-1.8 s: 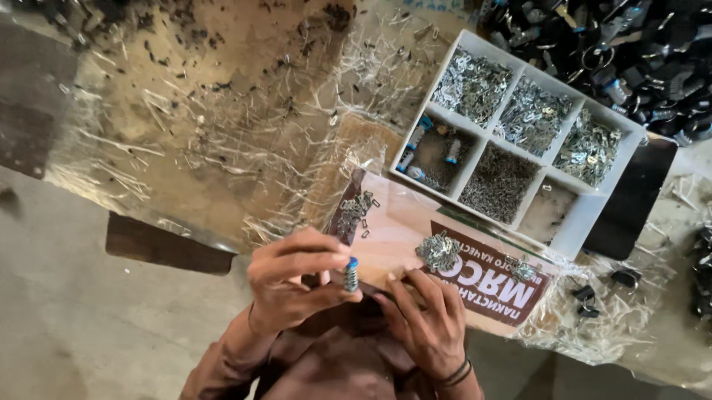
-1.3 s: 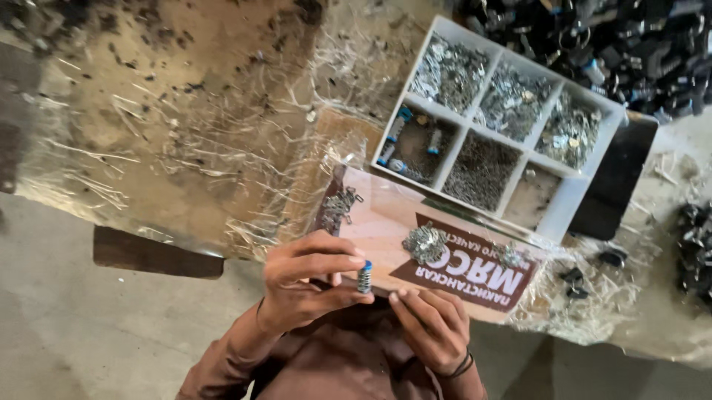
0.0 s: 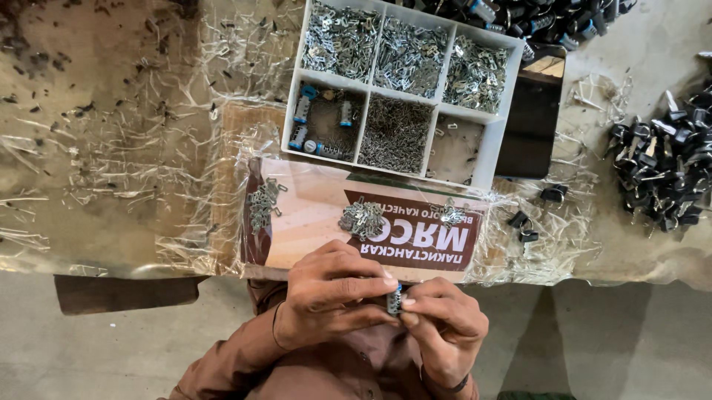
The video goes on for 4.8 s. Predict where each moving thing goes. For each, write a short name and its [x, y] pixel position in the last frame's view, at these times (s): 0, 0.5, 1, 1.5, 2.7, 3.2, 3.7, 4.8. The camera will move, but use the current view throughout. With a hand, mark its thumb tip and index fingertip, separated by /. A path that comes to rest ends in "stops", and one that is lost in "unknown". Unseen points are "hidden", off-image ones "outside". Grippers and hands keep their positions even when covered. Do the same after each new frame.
lock cylinder with blue cap: [394, 300] [396, 303] [429, 291] [418, 263] hidden hidden hidden hidden
black-headed keys on a ring: [523, 227] [523, 227] [523, 227] [496, 262] hidden hidden hidden hidden
black-headed keys on a ring: [553, 193] [553, 193] [553, 193] [553, 193] [553, 193] [553, 193] hidden [537, 239]
left hand: [392, 317]/[390, 282] [394, 319]/[395, 283] [406, 297]/[430, 277] [412, 273]/[422, 249] [354, 267]/[333, 234] [341, 254]/[324, 222] [365, 240]/[352, 210] [444, 234]/[456, 198]
right hand: [404, 313]/[407, 301] [407, 315]/[410, 295] [436, 297]/[439, 283] [511, 265]/[521, 259] [470, 198]/[461, 157] [545, 201]/[584, 191] [504, 221]/[512, 214] [543, 236]/[546, 223]

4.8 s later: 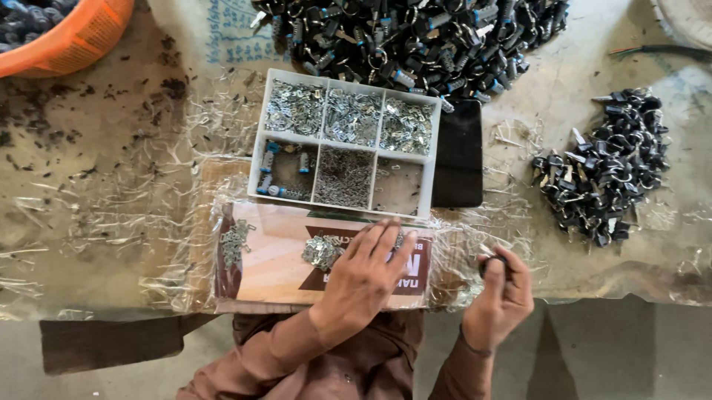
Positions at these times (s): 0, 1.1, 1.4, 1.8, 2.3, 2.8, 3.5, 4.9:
lock cylinder with blue cap: [304, 162] hidden hidden hidden [368, 251] [338, 191] stops
black-headed keys on a ring: [488, 263] [478, 250] stops
left hand: [406, 265]/[411, 231] [300, 166]/[304, 163] [320, 278]/[350, 253] [376, 280]/[385, 250] [374, 259]/[368, 222] [341, 205]/[336, 170] [346, 202]/[335, 169] [345, 204]/[333, 175]
right hand: [497, 261]/[498, 249] [526, 277]/[522, 258] [408, 297]/[421, 270] [396, 272]/[405, 267] [385, 253]/[387, 240] [356, 168]/[366, 164] [358, 161]/[367, 157] [356, 190]/[358, 187]

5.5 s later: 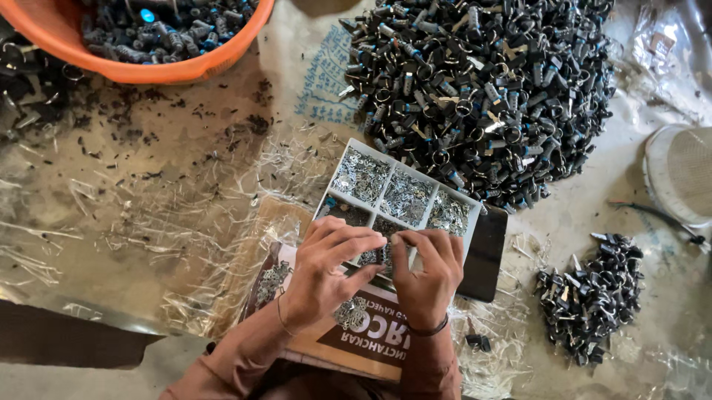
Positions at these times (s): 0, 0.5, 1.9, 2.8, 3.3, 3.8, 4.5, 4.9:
left hand: [379, 268]/[380, 240] [380, 266]/[380, 239] [382, 271]/[382, 244] [382, 275]/[386, 246] [385, 273]/[389, 247] [383, 270]/[382, 241] [383, 272]/[391, 249] [385, 273]/[386, 249]
right hand: [391, 236]/[398, 234] [400, 250]/[398, 253] [412, 256]/[407, 264] [391, 263]/[393, 258] [404, 241]/[411, 235] [398, 255]/[396, 252] [399, 261]/[403, 253] [399, 243]/[401, 236]

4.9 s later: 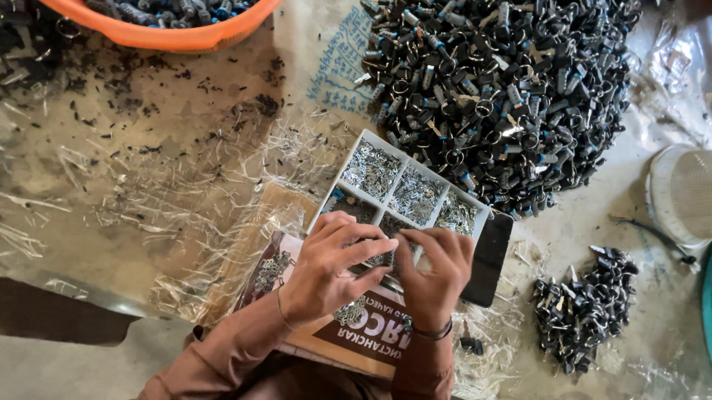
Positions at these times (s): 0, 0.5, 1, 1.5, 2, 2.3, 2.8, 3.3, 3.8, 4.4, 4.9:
lock cylinder with blue cap: [388, 257] [389, 255] [388, 255] [389, 256] [388, 256] [387, 262] [380, 295] [361, 278] [348, 368] [361, 380] [364, 390]
left hand: [386, 270]/[390, 245] [388, 267]/[391, 239] [386, 265]/[389, 240] [387, 267]/[393, 242] [386, 270]/[392, 244] [387, 276]/[392, 248] [376, 305]/[378, 274] [363, 301]/[359, 262] [345, 382]/[351, 348] [354, 393]/[367, 363] [358, 399]/[372, 373]
right hand: [401, 239]/[404, 232] [411, 241]/[413, 241] [397, 256]/[398, 252] [403, 257]/[401, 252] [402, 260]/[399, 255] [389, 267]/[398, 260] [381, 319]/[400, 282] unknown

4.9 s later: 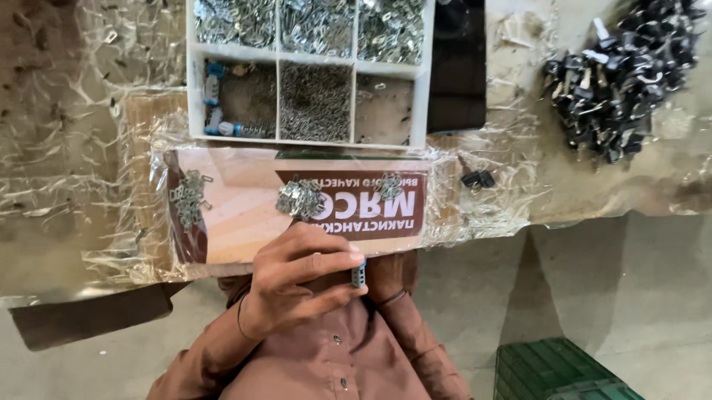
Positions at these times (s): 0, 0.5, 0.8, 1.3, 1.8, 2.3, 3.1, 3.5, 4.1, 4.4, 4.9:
lock cylinder with blue cap: [358, 273] [370, 283] [373, 281] [367, 281] [355, 294] [160, 277] [313, 267] [325, 268] [316, 269] [215, 254] [293, 271]
left hand: [359, 284]/[356, 255] [365, 298]/[370, 266] [365, 297]/[372, 264] [359, 299]/[356, 266] [345, 303]/[346, 278] [188, 286]/[136, 269] [309, 286]/[295, 252] [321, 288]/[310, 252] [316, 285]/[302, 255] [234, 269]/[197, 240] [297, 288]/[278, 255]
right hand: [355, 242]/[362, 218] [369, 269]/[368, 242] [395, 290]/[399, 282] [378, 281]/[382, 274] [368, 287]/[371, 269] [249, 252]/[245, 198] [334, 261]/[343, 257] [348, 259]/[367, 254] [340, 249]/[345, 225] [246, 232]/[241, 181] [326, 286]/[332, 279]

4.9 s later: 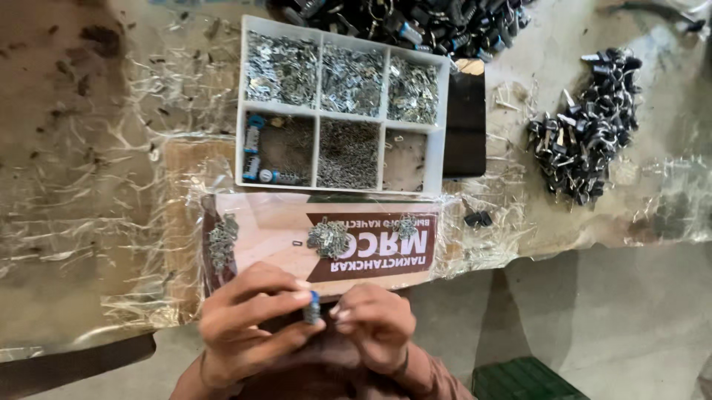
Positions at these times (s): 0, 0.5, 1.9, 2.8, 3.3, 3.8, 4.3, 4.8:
lock cylinder with blue cap: [311, 308] [348, 306] [354, 310] [350, 302] [367, 309] [368, 308] [341, 301] [314, 291]
left hand: [313, 324]/[300, 294] [344, 327]/[342, 290] [349, 324]/[348, 294] [351, 320]/[347, 285] [359, 327]/[362, 293] [360, 328]/[362, 295] [338, 322]/[333, 289] [318, 309]/[305, 279]
right hand: [334, 320]/[340, 313] [383, 288]/[391, 286] [382, 287]/[391, 273] [355, 302]/[373, 270] [384, 301]/[394, 294] [379, 314]/[384, 307] [360, 287]/[367, 268] [362, 295]/[366, 281]

